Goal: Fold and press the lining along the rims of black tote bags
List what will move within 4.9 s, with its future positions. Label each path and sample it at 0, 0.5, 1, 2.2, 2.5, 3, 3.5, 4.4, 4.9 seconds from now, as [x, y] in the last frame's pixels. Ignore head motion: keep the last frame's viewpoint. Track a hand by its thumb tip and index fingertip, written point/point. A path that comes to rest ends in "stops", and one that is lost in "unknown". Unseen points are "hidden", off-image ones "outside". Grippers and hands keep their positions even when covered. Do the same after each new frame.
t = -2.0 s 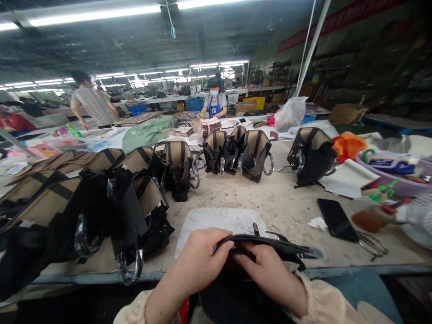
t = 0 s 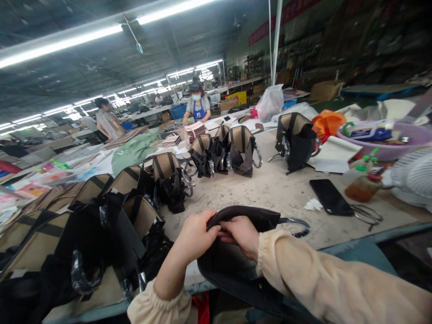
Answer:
left hand: [217, 227]/[222, 222] [214, 227]/[221, 217] [215, 228]/[223, 220] [213, 220]/[216, 218] [213, 220]/[214, 220] [213, 217]/[216, 216] [212, 214]/[215, 216] [213, 217]/[216, 225] [215, 219]/[217, 225]
right hand: [219, 222]/[216, 224] [221, 228]/[219, 233] [219, 227]/[211, 228] [229, 213]/[223, 215] [229, 215]/[223, 217] [225, 208]/[225, 211] [225, 214]/[219, 216] [227, 221]/[220, 226] [229, 219]/[222, 223]

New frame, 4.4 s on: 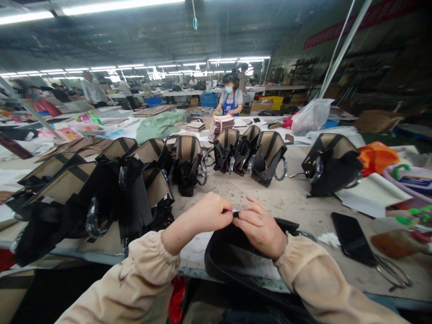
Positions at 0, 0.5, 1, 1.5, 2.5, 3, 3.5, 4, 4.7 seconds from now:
left hand: [229, 214]/[229, 222] [231, 216]/[229, 223] [236, 215]/[232, 219] [235, 213]/[230, 219] [234, 220]/[228, 227] [235, 219]/[232, 225] [233, 221]/[234, 227] [228, 226]/[227, 233] [227, 223]/[225, 232]
right hand: [242, 223]/[233, 225] [244, 221]/[236, 223] [247, 221]/[241, 221] [246, 224]/[239, 226] [236, 225]/[233, 232] [238, 229]/[239, 239] [237, 228]/[235, 235] [236, 226]/[230, 233] [234, 228]/[234, 235]

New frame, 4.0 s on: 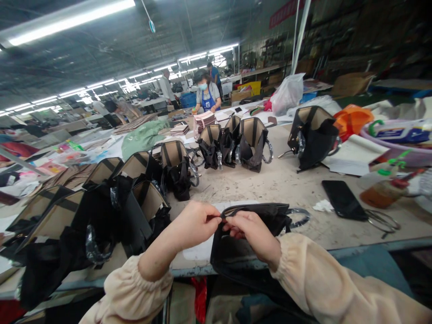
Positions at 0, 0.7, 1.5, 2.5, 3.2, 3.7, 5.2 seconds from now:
left hand: [219, 219]/[221, 226] [219, 216]/[220, 225] [218, 213]/[218, 222] [221, 236]/[220, 218] [220, 234]/[224, 219] stops
right hand: [227, 217]/[224, 225] [227, 219]/[228, 226] [234, 230]/[234, 234] [241, 237]/[234, 230] [233, 223]/[230, 223] [228, 220]/[226, 214] [229, 215]/[230, 219]

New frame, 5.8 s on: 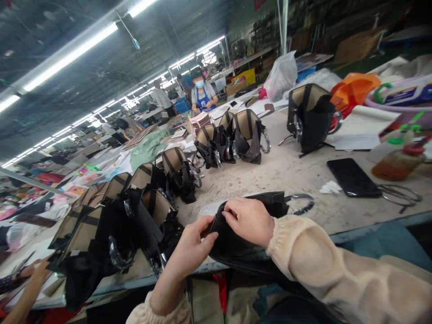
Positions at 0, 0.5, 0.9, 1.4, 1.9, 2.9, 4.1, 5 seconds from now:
left hand: [216, 234]/[223, 221] [221, 226]/[222, 226] [219, 217]/[216, 220] [218, 215]/[221, 213] [218, 214]/[220, 217] [218, 215]/[224, 213] [224, 209]/[224, 212] [220, 207]/[223, 212]
right hand: [226, 212]/[228, 214] [225, 210]/[227, 213] [224, 210]/[224, 207] [234, 201]/[235, 203] [234, 203]/[233, 203] [229, 206]/[233, 209] [228, 202]/[231, 204] [233, 201]/[235, 201]

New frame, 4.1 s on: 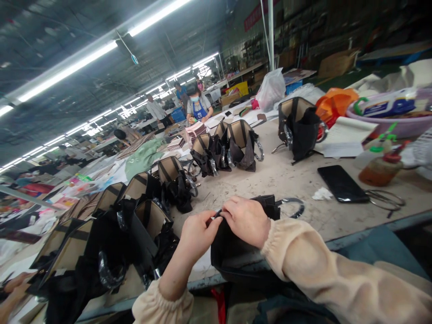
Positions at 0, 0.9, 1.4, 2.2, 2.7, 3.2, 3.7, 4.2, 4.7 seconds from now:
black tote bag with lining: [246, 243] [245, 243] [246, 242] [246, 243] [243, 244] [243, 248] [246, 247] [246, 254] [254, 248]
left hand: [219, 219]/[219, 223] [216, 217]/[218, 222] [221, 211]/[223, 213] [221, 212]/[221, 220] [222, 213]/[221, 221] [221, 214]/[221, 221] [220, 214]/[220, 222] [219, 216]/[218, 221] [226, 224]/[218, 226]
right hand: [223, 212]/[226, 214] [228, 210]/[230, 211] [228, 209]/[232, 209] [227, 227]/[229, 231] [222, 229]/[235, 235] [216, 234]/[220, 237] [226, 227]/[233, 231] [234, 246]/[233, 243] [274, 213]/[262, 193]

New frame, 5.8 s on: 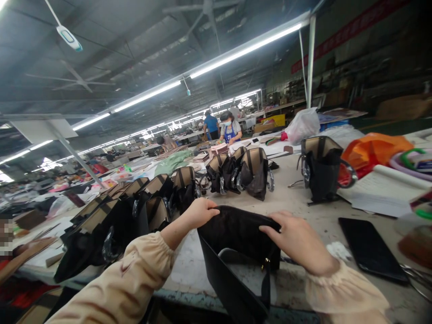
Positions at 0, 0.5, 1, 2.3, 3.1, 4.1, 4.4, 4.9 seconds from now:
black tote bag with lining: [240, 257] [236, 257] [236, 253] [236, 250] [237, 249] [239, 248] [238, 247] [241, 252]
left hand: [218, 212]/[218, 216] [218, 212]/[214, 216] [227, 209]/[222, 212] [216, 210]/[210, 216] [220, 208]/[217, 212] [244, 211]/[242, 215] [234, 198]/[232, 205] [225, 264]/[231, 251]
right hand: [264, 225]/[266, 221] [263, 223]/[264, 221] [263, 221]/[264, 220] [263, 220]/[265, 219] [263, 223]/[262, 215] [265, 216]/[265, 224] [265, 213]/[265, 220] [267, 219]/[268, 215]

